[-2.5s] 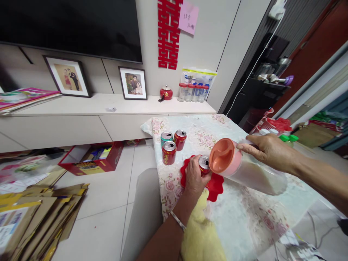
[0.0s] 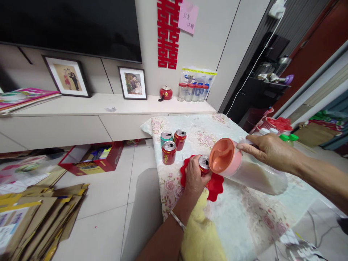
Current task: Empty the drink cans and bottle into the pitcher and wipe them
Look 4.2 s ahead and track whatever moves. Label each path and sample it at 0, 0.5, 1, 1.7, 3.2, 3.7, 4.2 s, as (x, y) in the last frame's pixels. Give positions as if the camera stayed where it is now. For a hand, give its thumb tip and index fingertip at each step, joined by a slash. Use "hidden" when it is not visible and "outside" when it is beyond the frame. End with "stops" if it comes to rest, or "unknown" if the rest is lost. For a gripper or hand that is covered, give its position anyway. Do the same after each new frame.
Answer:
clear pitcher with orange lid: (246, 167) (246, 167) (246, 167) (245, 170) (256, 168) (262, 170) (256, 170)
left hand: (205, 172)/(201, 156) (206, 172)/(201, 156) (207, 171)/(201, 156) (207, 170)/(200, 156) (208, 171)/(198, 156) (208, 171)/(200, 157) (211, 178)/(202, 160)
right hand: (238, 146)/(252, 153) (237, 146)/(252, 153) (239, 146)/(253, 154) (244, 147)/(258, 158) (290, 163)/(287, 179) (288, 167)/(291, 182) (283, 169)/(279, 181)

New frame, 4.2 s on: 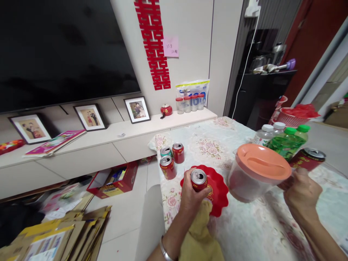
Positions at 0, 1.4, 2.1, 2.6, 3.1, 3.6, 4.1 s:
clear pitcher with orange lid: (256, 174) (239, 153) stops
yellow cloth: (200, 238) (200, 238) (203, 258) (215, 238) (210, 230) (209, 231) (204, 236)
left hand: (208, 189)/(198, 170) (210, 188)/(198, 171) (209, 188)/(198, 171) (210, 188)/(199, 171) (211, 188)/(198, 170) (210, 188)/(198, 170) (201, 179)/(197, 171)

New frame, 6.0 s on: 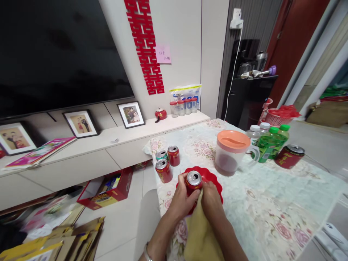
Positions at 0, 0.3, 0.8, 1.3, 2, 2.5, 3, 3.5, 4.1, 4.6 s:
yellow cloth: (200, 232) (203, 224) (199, 222) (198, 216) (198, 217) (197, 223) (199, 225) (198, 226) (199, 233) (201, 232)
left hand: (198, 190)/(191, 175) (198, 193)/(191, 170) (196, 189)/(191, 173) (195, 188)/(188, 171) (193, 189)/(190, 174) (193, 188)/(187, 171) (194, 187)/(188, 169) (194, 186)/(189, 172) (192, 190)/(188, 172) (196, 189)/(190, 170)
right hand: (202, 185)/(197, 183) (207, 187)/(203, 177) (202, 188)/(196, 189) (205, 190)/(200, 178) (203, 191)/(199, 179) (201, 191)/(195, 188) (203, 191)/(197, 177) (203, 191)/(198, 181) (203, 192)/(197, 189) (204, 190)/(199, 177)

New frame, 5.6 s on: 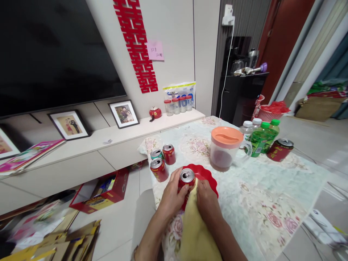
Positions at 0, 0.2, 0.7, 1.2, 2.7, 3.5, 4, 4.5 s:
yellow cloth: (196, 228) (196, 229) (198, 232) (197, 231) (197, 235) (198, 234) stops
left hand: (187, 185)/(185, 168) (187, 185)/(183, 167) (192, 186)/(186, 172) (187, 189)/(184, 166) (188, 189)/(184, 170) (190, 190)/(186, 170) (192, 189)/(185, 169) (196, 185)/(185, 172)
right hand: (198, 187)/(193, 183) (199, 188)/(193, 187) (199, 187)/(194, 179) (200, 188)/(194, 183) (201, 189)/(197, 193) (200, 187)/(197, 184) (199, 187)/(195, 175) (202, 186)/(197, 177)

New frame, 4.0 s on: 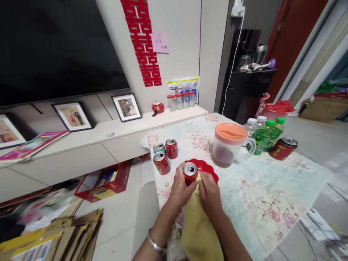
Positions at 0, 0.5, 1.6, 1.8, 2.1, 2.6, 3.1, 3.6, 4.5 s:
open red drink can: (190, 175) (190, 175) (190, 177) (188, 179) (192, 184) (181, 176) (184, 178) (185, 181) (186, 182)
yellow cloth: (198, 223) (199, 222) (200, 227) (199, 228) (201, 228) (195, 207) (201, 200) (197, 206) (205, 203)
left hand: (194, 183)/(188, 164) (198, 179)/(188, 166) (199, 182)/(184, 164) (197, 185)/(183, 166) (198, 192)/(182, 172) (186, 180)/(170, 166) (192, 176)/(174, 167) (196, 180)/(174, 169) (195, 182)/(175, 170)
right hand: (201, 181)/(197, 170) (204, 180)/(199, 171) (202, 198)/(191, 193) (199, 204)/(188, 200) (200, 204)/(190, 192) (194, 200)/(182, 195) (203, 188)/(188, 174) (194, 196)/(186, 184) (204, 191)/(193, 184)

